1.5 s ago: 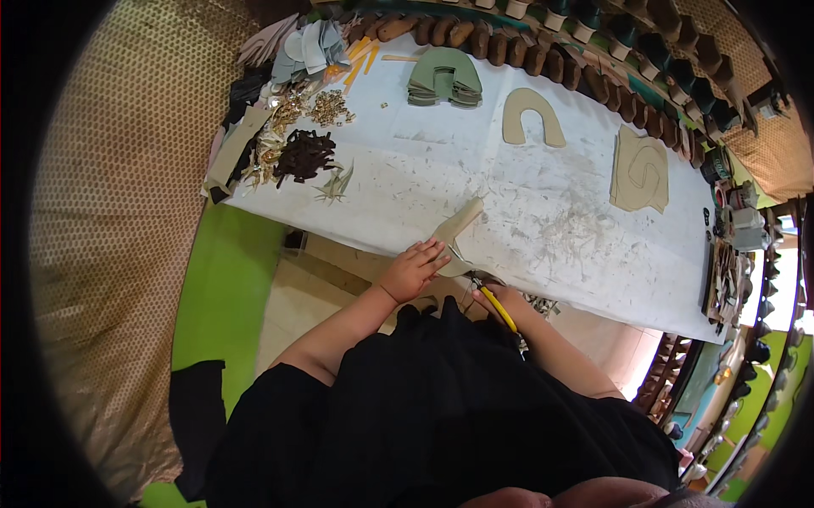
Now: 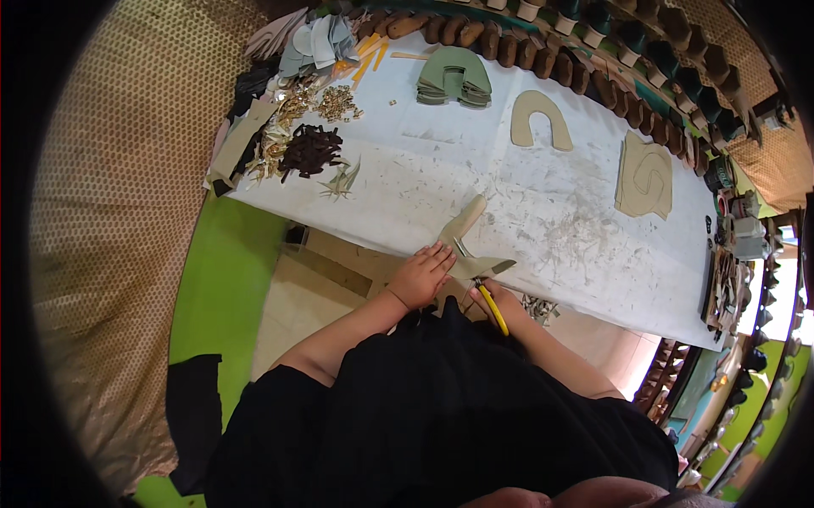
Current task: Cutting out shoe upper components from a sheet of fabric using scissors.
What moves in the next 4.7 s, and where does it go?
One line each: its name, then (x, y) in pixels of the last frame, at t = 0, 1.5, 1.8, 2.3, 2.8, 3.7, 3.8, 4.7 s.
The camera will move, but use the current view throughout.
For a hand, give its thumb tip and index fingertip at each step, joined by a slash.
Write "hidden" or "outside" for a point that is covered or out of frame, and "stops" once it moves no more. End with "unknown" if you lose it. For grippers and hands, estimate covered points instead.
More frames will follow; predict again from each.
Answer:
left hand: (447, 276)/(454, 255) (436, 265)/(449, 245) (438, 267)/(450, 250) (439, 270)/(450, 253) (438, 266)/(450, 244) stops

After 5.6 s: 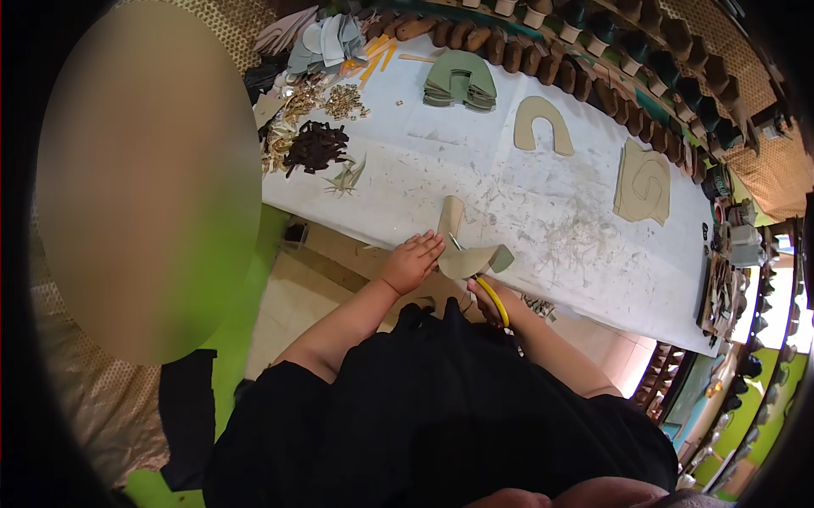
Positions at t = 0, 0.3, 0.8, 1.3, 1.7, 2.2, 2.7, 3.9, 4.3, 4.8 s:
yellow-handled scissors: (480, 279) (480, 278) (479, 278) (478, 280) (478, 269) (471, 285) (464, 287) (461, 287) (460, 288) (461, 278)
left hand: (434, 262)/(444, 243) (436, 263)/(443, 245) (435, 262)/(444, 245) (435, 262)/(444, 245) (436, 257)/(444, 243) (433, 269)/(437, 239) (428, 269)/(433, 230) (441, 273)/(435, 232) unknown
right hand: (470, 279)/(475, 295) (473, 277)/(472, 292) (471, 278)/(473, 291) (469, 281)/(475, 290) (464, 270)/(480, 276) (461, 289)/(471, 294) (456, 292)/(463, 294) (450, 288)/(457, 289) (449, 288)/(459, 292) (450, 284)/(463, 293)

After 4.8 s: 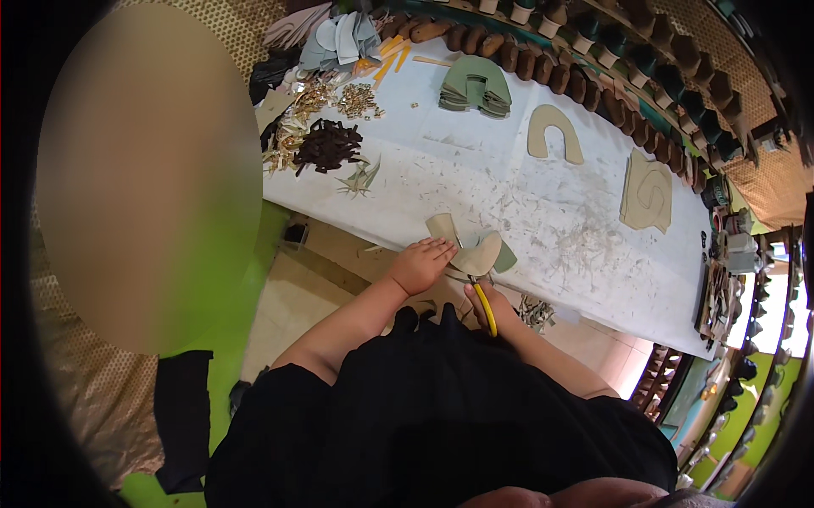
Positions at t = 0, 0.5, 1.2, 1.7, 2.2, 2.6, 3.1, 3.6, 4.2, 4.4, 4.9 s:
left hand: (444, 264)/(455, 247) (450, 257)/(442, 223) unknown

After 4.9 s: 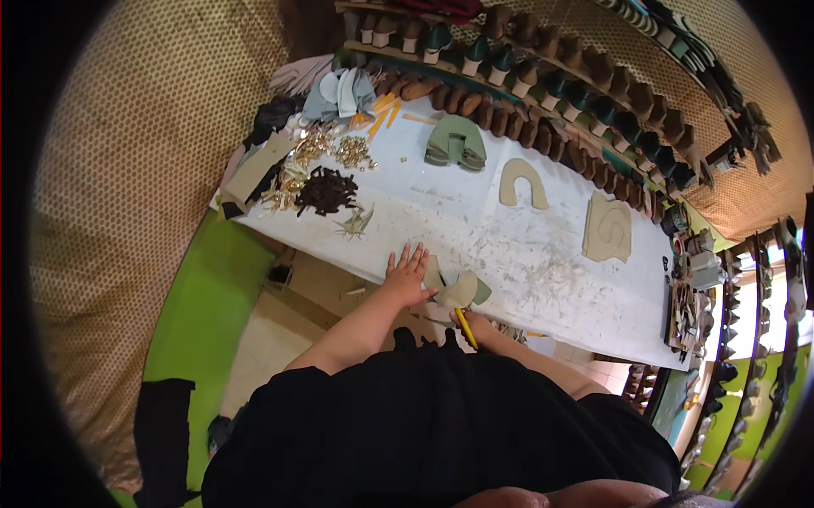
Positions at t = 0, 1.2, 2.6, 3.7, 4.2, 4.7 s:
right hand: (448, 312)/(456, 323) (445, 312)/(444, 332) (438, 311)/(441, 333) (436, 312)/(443, 336) (438, 313)/(443, 335) (440, 308)/(445, 325)

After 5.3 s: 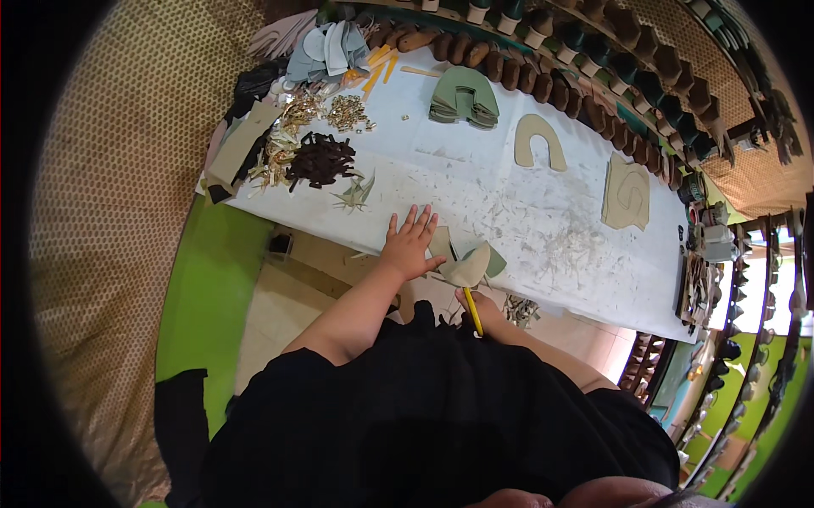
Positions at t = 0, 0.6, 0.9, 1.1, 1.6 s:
left hand: (442, 258)/(434, 215) (438, 254)/(437, 217) (434, 262)/(443, 242) stops
right hand: (456, 289)/(463, 304) (461, 275)/(459, 301) stops

